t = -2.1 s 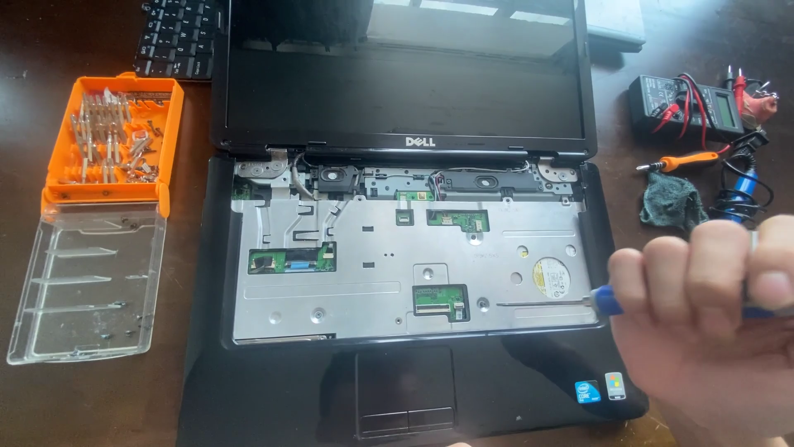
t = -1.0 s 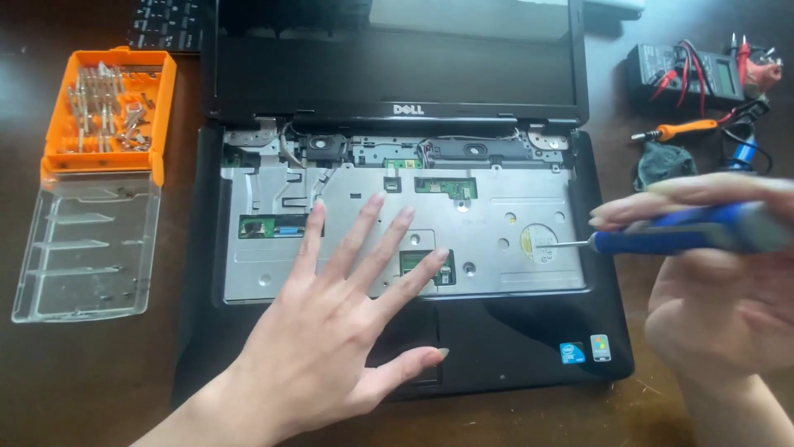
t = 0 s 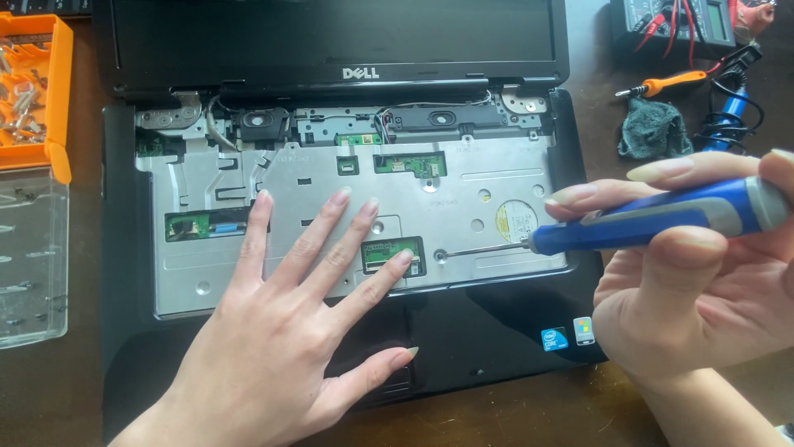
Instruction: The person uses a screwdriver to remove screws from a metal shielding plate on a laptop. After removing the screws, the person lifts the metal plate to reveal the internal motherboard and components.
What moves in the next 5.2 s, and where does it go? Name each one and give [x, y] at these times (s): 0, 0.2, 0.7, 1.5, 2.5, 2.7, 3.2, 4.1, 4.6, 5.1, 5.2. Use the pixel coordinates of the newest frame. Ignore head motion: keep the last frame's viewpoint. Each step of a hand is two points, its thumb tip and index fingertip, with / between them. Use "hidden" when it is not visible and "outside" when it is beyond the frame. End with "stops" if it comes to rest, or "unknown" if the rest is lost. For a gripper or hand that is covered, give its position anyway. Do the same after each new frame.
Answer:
blue and gray screwdriver: [633, 225] [629, 225] [621, 260] [616, 217] [613, 239] [615, 228] [461, 146] [221, 194] [332, 250] [288, 250] [280, 253]
left hand: [414, 365]/[412, 256] [414, 366]/[412, 256] [413, 364]/[410, 255] [411, 365]/[408, 255] [392, 370]/[383, 267] [392, 370]/[370, 311] [406, 435]/[393, 423] [398, 412]/[408, 416] [414, 433]/[430, 376] [415, 422]/[432, 376] [416, 426]/[435, 377]
right hand: [689, 238]/[754, 158] [677, 231]/[739, 157] [678, 261]/[747, 241] [435, 273]/[473, 239] [448, 246]/[489, 273] [452, 248]/[489, 265] [305, 242]/[331, 243] [239, 195]/[82, 26] [368, 218]/[402, 162] [313, 244]/[327, 185] [311, 241]/[329, 183]

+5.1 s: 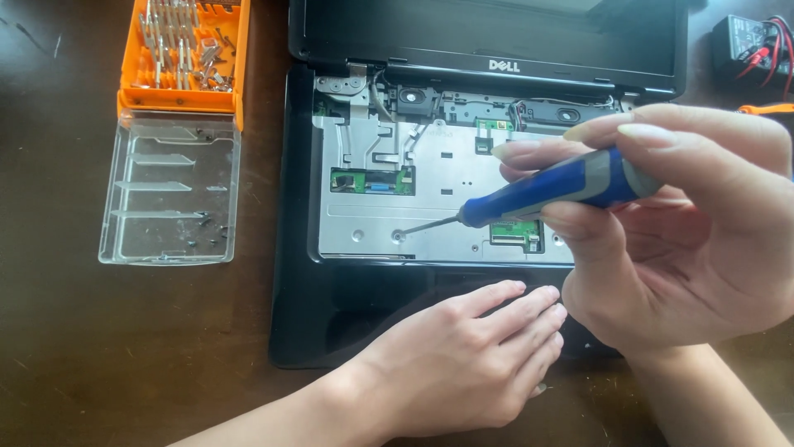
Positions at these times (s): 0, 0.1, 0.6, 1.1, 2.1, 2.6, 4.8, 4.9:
blue and gray screwdriver: [540, 192] [534, 194] [532, 193] [536, 198] [544, 196] [481, 173] [493, 181] [495, 171]
left hand: [546, 375]/[560, 338] [546, 378]/[561, 340] [544, 375]/[561, 340] [541, 370]/[559, 340] [528, 370]/[562, 343] [540, 370]/[557, 339] unknown
right hand: [562, 190]/[611, 139] [566, 187]/[623, 136] [571, 185]/[620, 137] [566, 189]/[628, 141] [585, 185]/[648, 136] [539, 166]/[571, 105] [468, 150]/[489, 116] [454, 155]/[487, 113]

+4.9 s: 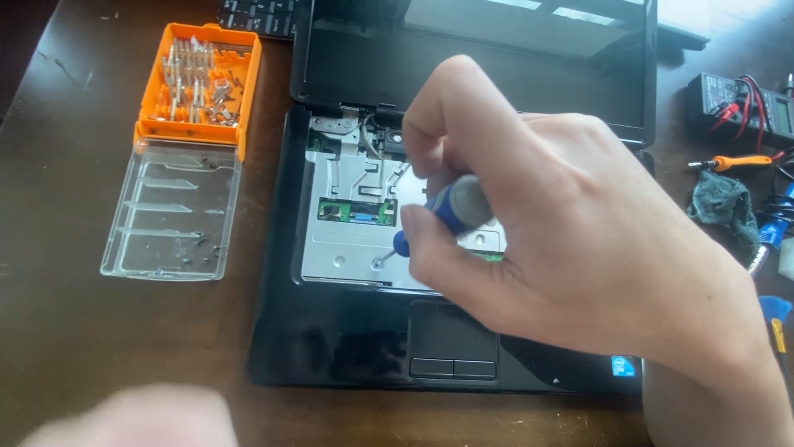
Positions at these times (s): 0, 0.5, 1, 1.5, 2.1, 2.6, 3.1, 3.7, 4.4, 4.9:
blue and gray screwdriver: [440, 217] [426, 200] [431, 207] [425, 217] [433, 219] [428, 220] [438, 211] [433, 225] [433, 210] [430, 207]
right hand: [407, 202]/[434, 169] [404, 186]/[426, 140] [419, 185]/[409, 156] [381, 200]/[437, 183] [363, 207]/[444, 178] [371, 228]/[437, 180] [375, 226]/[425, 171] [389, 210]/[423, 171] [373, 202]/[407, 161] [379, 204]/[414, 160]

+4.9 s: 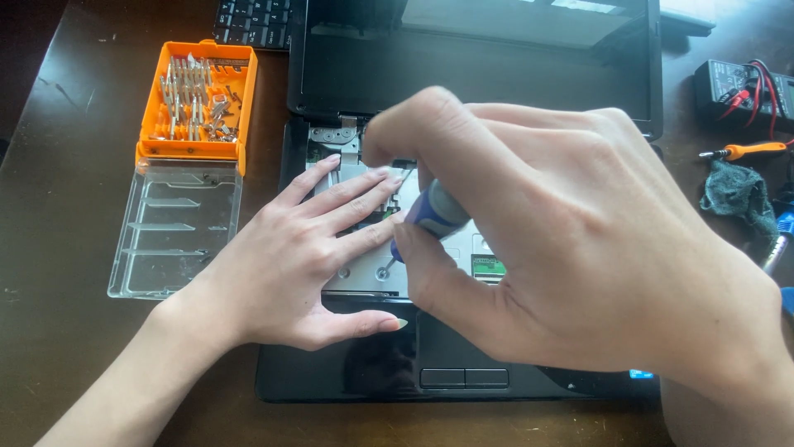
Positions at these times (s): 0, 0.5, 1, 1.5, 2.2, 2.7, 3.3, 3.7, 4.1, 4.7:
right hand: [373, 219]/[408, 172] [382, 228]/[414, 177] [372, 224]/[403, 171] [370, 226]/[400, 171] [371, 231]/[403, 169] [369, 236]/[399, 170] [372, 242]/[400, 171] [371, 244]/[400, 173] [371, 241]/[397, 166] [371, 249]/[397, 170]

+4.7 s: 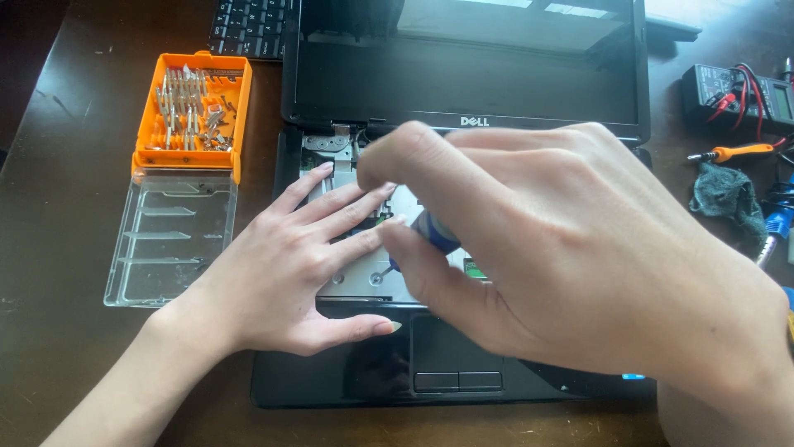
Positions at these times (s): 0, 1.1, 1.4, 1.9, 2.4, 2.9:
blue and gray screwdriver: [426, 232] [437, 240] [438, 249] [440, 255] [415, 257] [431, 249]
small dark screw: [376, 278] [388, 285] stops
left hand: [394, 331]/[403, 218] [399, 334]/[411, 220] [399, 333]/[408, 224] [396, 332]/[409, 221] [398, 333]/[402, 226] [396, 332]/[399, 235]
right hand: [361, 254]/[386, 177] [380, 236]/[420, 211] [379, 269]/[420, 220] [411, 239]/[402, 201] [362, 291]/[415, 228] [374, 253]/[429, 238]

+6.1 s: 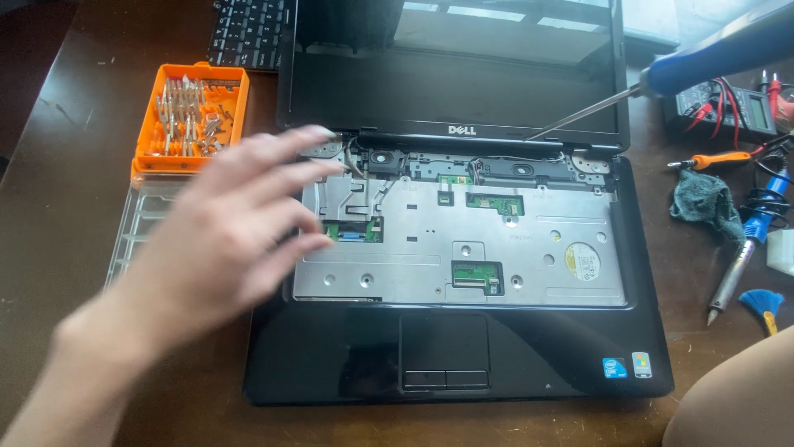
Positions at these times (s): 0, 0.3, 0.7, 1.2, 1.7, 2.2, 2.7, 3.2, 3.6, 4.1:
blue and gray screwdriver: hidden hidden hidden [611, 162] [607, 141] [603, 137] [597, 142] [595, 143] [597, 143] [573, 166]
left hand: [330, 248]/[317, 236] [217, 261]/[187, 268] [204, 259]/[179, 272] [379, 309]/[371, 189] [394, 329]/[394, 206] stops

